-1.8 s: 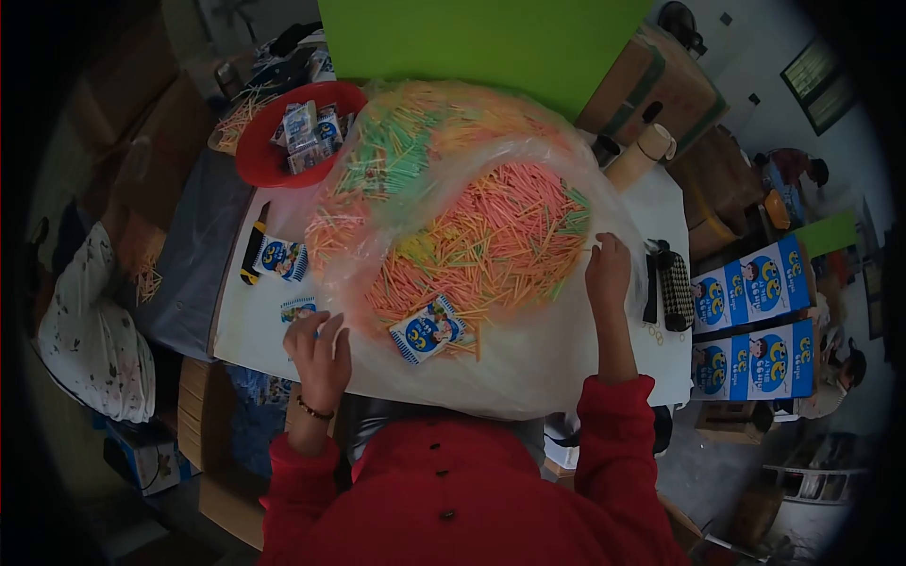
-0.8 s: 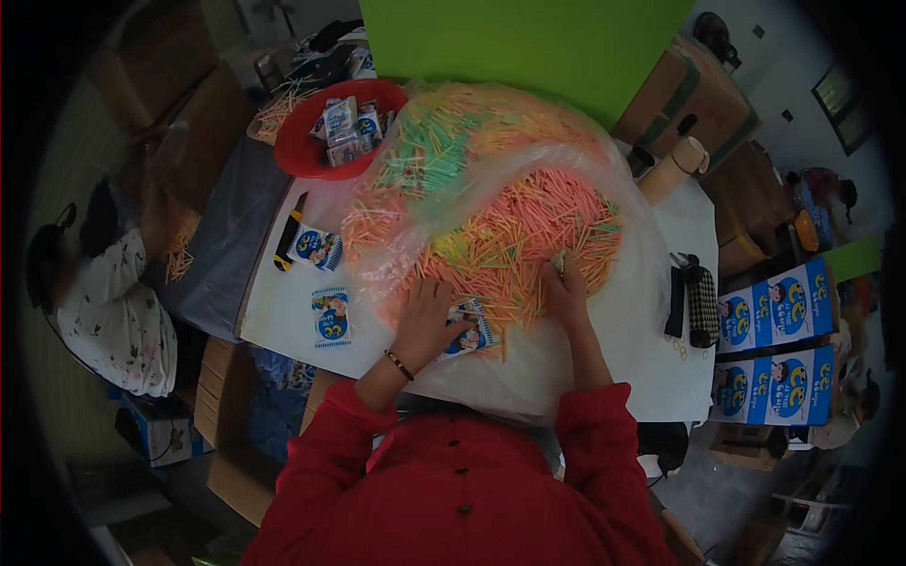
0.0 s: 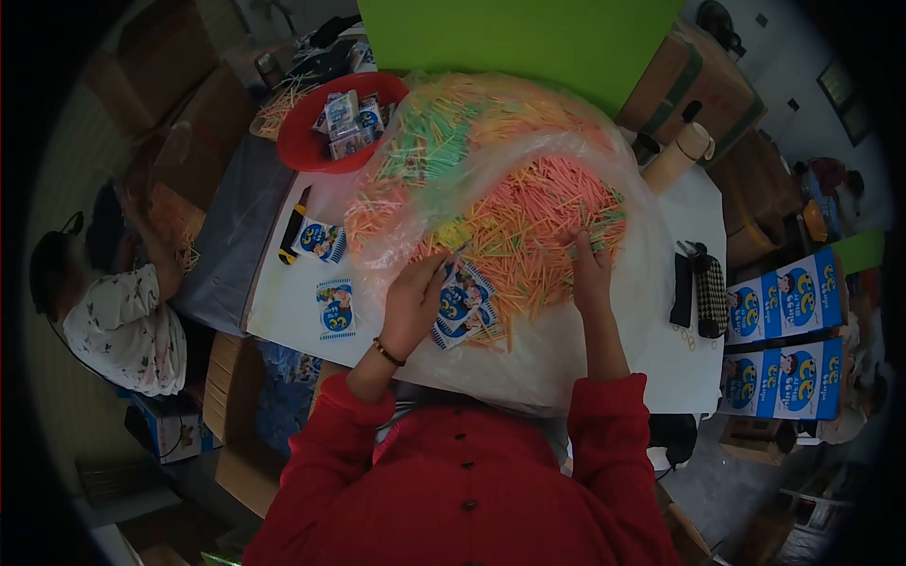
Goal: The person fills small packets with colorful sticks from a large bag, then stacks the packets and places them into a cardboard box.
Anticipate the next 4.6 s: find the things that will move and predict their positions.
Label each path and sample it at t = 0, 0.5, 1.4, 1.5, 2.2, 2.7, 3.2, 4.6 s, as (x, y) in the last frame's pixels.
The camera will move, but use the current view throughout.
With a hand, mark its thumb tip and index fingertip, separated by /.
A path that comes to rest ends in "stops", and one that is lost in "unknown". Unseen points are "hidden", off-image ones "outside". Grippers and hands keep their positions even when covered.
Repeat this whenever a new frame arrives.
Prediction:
blue and white candy packet: (464, 299) (467, 282) (473, 309) (470, 305) (474, 323) (478, 323) (429, 322) (336, 313)
bunch of colorful sticks: (587, 243) (583, 250) (502, 295) (504, 298) (523, 299) (498, 306) hidden hidden
left hand: (443, 277)/(444, 256) (443, 274)/(445, 242) (453, 280)/(477, 288) (455, 283)/(475, 291) (468, 330)/(477, 321) (468, 332)/(478, 321) (416, 327)/(424, 302) (469, 295)/(454, 283)
right hand: (574, 236)/(567, 231) (576, 242)/(570, 237) (496, 295)/(485, 296) (499, 300)/(487, 302) (524, 294)/(509, 294) (493, 306)/(478, 296) (550, 314)/(546, 271) (540, 271)/(543, 262)

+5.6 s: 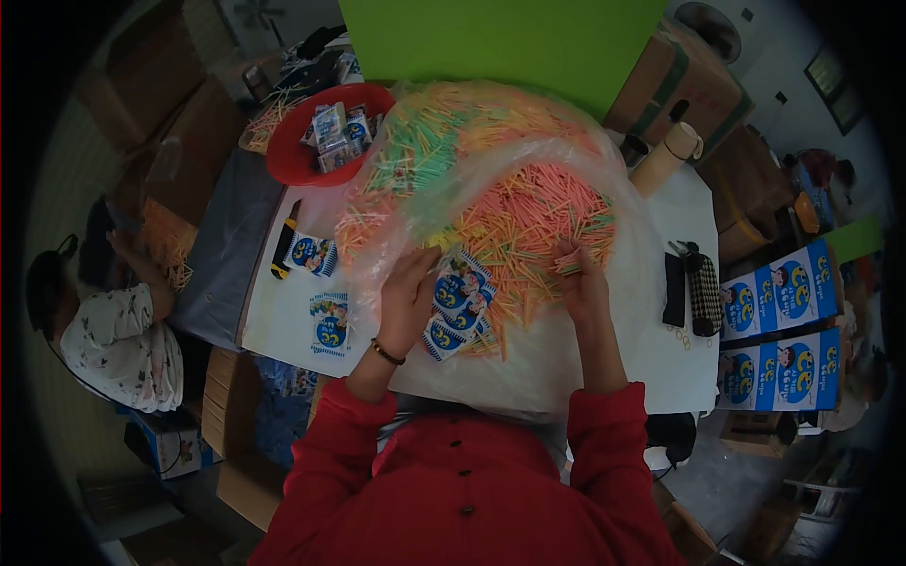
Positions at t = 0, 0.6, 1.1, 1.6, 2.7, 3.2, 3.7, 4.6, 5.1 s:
blue and white candy packet: (460, 289) (466, 317) (476, 326) (473, 328) (330, 321) stops
blue and white candy packet: hidden (456, 284) (456, 284) (456, 284) (456, 284) (468, 289) (446, 281) (477, 314) (486, 318)
bunch of colorful sticks: (572, 255) (565, 272) (526, 302) (484, 313) hidden hidden hidden hidden hidden
bunch of colorful sticks: hidden hidden hidden hidden hidden (548, 277) (566, 265) (540, 279) (539, 280)
left hand: (432, 278)/(428, 242) (455, 308)/(469, 311) (470, 338)/(476, 334) (472, 337)/(483, 317) (313, 307)/(302, 285) (465, 287)/(452, 268) (453, 272)/(456, 265) (477, 313)/(488, 308) (490, 323)/(502, 319)
right hand: (584, 246)/(569, 239) (553, 266)/(544, 265) (531, 293)/(513, 292) (479, 322)/(470, 298) (581, 278)/(575, 264) (539, 280)/(538, 270) (567, 258)/(555, 256) (549, 270)/(532, 269) (531, 279)/(535, 271)

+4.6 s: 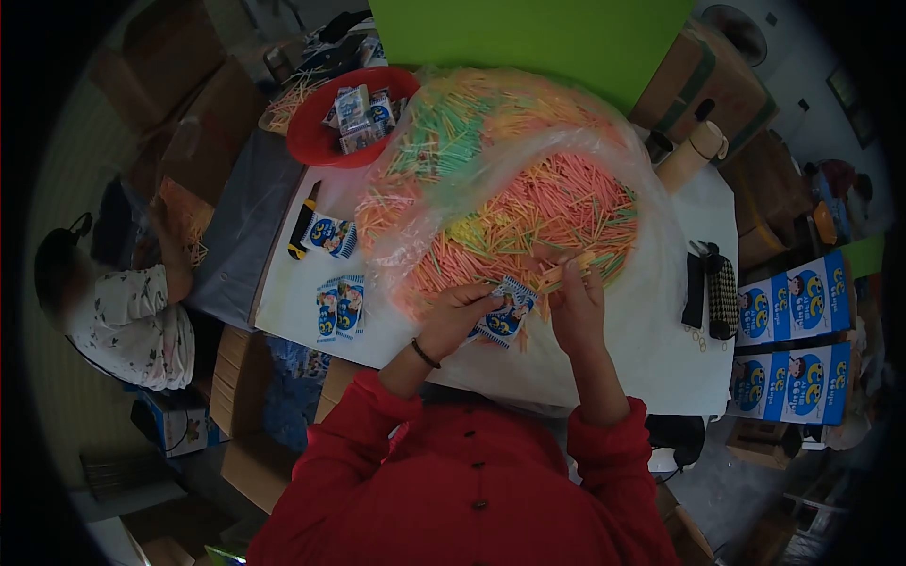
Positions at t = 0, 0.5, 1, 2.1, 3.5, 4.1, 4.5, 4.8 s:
blue and white candy packet: (498, 301) (508, 306) (503, 297) (500, 304) (452, 311) (348, 296) (340, 308) (340, 308)
bunch of colorful sticks: (565, 269) (562, 270) (569, 272) (524, 297) hidden hidden hidden hidden
left hand: (498, 301)/(509, 296) (510, 311)/(523, 308) (499, 304)/(510, 300) (497, 317)/(511, 302) (456, 311)/(456, 292) (351, 283)/(340, 265) (509, 306)/(493, 287) (506, 304)/(490, 284)
right hand: (573, 260)/(557, 258) (554, 269)/(559, 261) (565, 269)/(561, 261) (509, 310)/(501, 298) (502, 317)/(492, 290) (625, 271)/(625, 264) (619, 266)/(609, 252) (595, 260)/(591, 249)

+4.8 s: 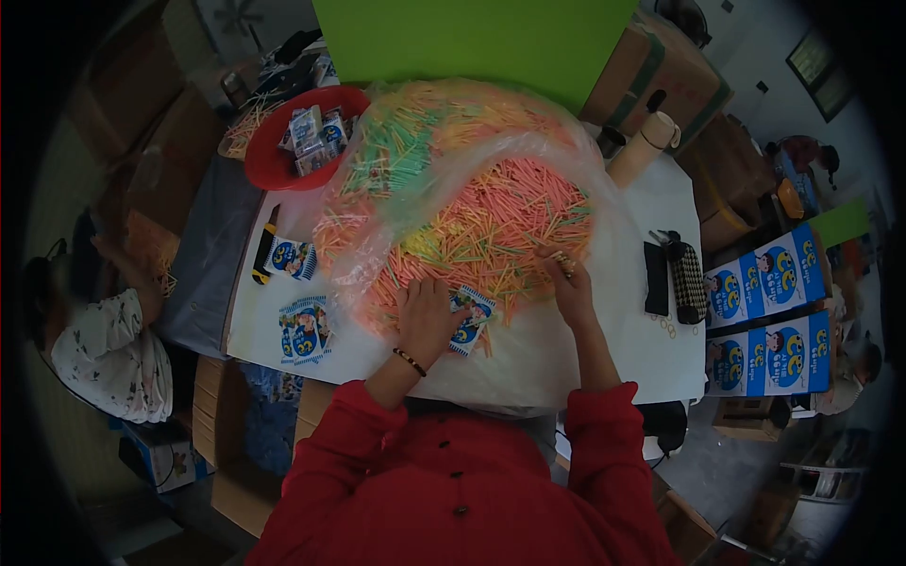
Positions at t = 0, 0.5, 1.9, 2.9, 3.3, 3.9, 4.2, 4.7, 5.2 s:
blue and white candy packet: (469, 318) (456, 294) (451, 307) (462, 321) (465, 328) (470, 315) (385, 336) (410, 342) (367, 358)
bunch of colorful sticks: (562, 263) (559, 255) (549, 276) (529, 283) (509, 293) (476, 312) hidden hidden hidden
left hand: (465, 312)/(447, 294) (443, 286)/(435, 278) (440, 299)/(456, 294) (463, 324)/(475, 318) (466, 333)/(475, 323) (459, 324)/(471, 307) (379, 343)/(373, 319) (403, 364)/(385, 328) (364, 364)/(354, 343)
right hand: (550, 260)/(545, 249) (561, 248)/(549, 248) (541, 279)/(536, 270) (521, 277)/(519, 272) (520, 281)/(507, 281) (479, 324)/(467, 284) (578, 289)/(566, 263) (433, 356)/(435, 330) (504, 284)/(497, 292)

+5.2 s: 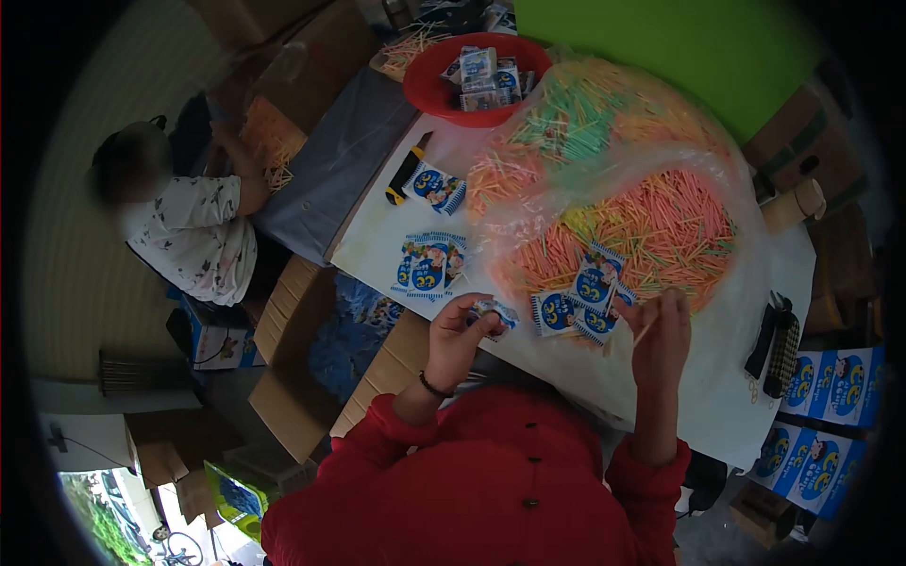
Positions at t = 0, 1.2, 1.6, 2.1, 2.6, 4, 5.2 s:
blue and white candy packet: (597, 276) (597, 276) (597, 276) (592, 263) (588, 285) (616, 297) (446, 256)
bunch of colorful sticks: hidden hidden hidden hidden (681, 280) (682, 300) hidden
left hand: (492, 322)/(488, 296) (427, 45)/(434, 50) (601, 300)/(587, 281) (589, 263)/(587, 254) (587, 280)/(598, 272) (608, 311)/(617, 308) (464, 259)/(447, 239)
right hand: (665, 294)/(655, 299) (671, 309)/(659, 287) (731, 313)/(727, 306) (654, 304)/(653, 283) (663, 290)/(666, 276) (683, 295)/(672, 285) (713, 324)/(714, 312)

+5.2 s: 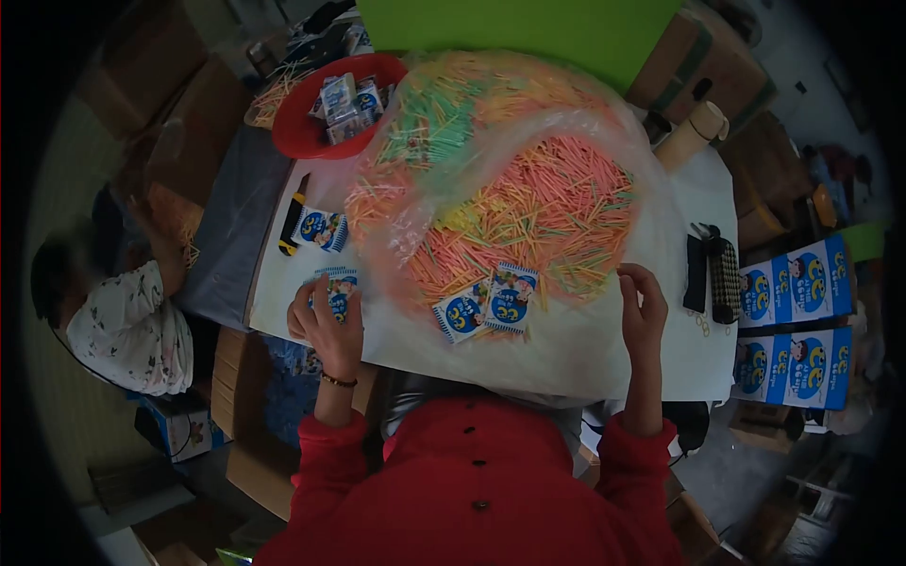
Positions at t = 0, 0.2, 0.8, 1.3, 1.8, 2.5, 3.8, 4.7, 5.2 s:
blue and white candy packet: (511, 297) (511, 297) (502, 285) (491, 277) (507, 309) (496, 302) (353, 306) stops
blue and white candy packet: (462, 311) (462, 311) (462, 311) (462, 311) (462, 311) (462, 311) (462, 311) (484, 314) (484, 311)
bunch of colorful sticks: hidden hidden (630, 201) (576, 249) (602, 239) (539, 287) hidden hidden hidden
left hand: (353, 293)/(330, 281) (489, 311)/(474, 290) (501, 280)/(497, 271) (488, 277)/(495, 270) (504, 296)/(517, 289) (499, 314)/(508, 305) (350, 289)/(338, 274) (472, 299)/(472, 284) (462, 283)/(471, 273)
right hand: (626, 279)/(624, 267) (620, 247)/(618, 237) (626, 220)/(622, 205) (566, 250)/(561, 242) (609, 235)/(597, 228) (553, 273)/(537, 279) (633, 276)/(635, 264) (570, 254)/(573, 243) (571, 255)/(568, 244)

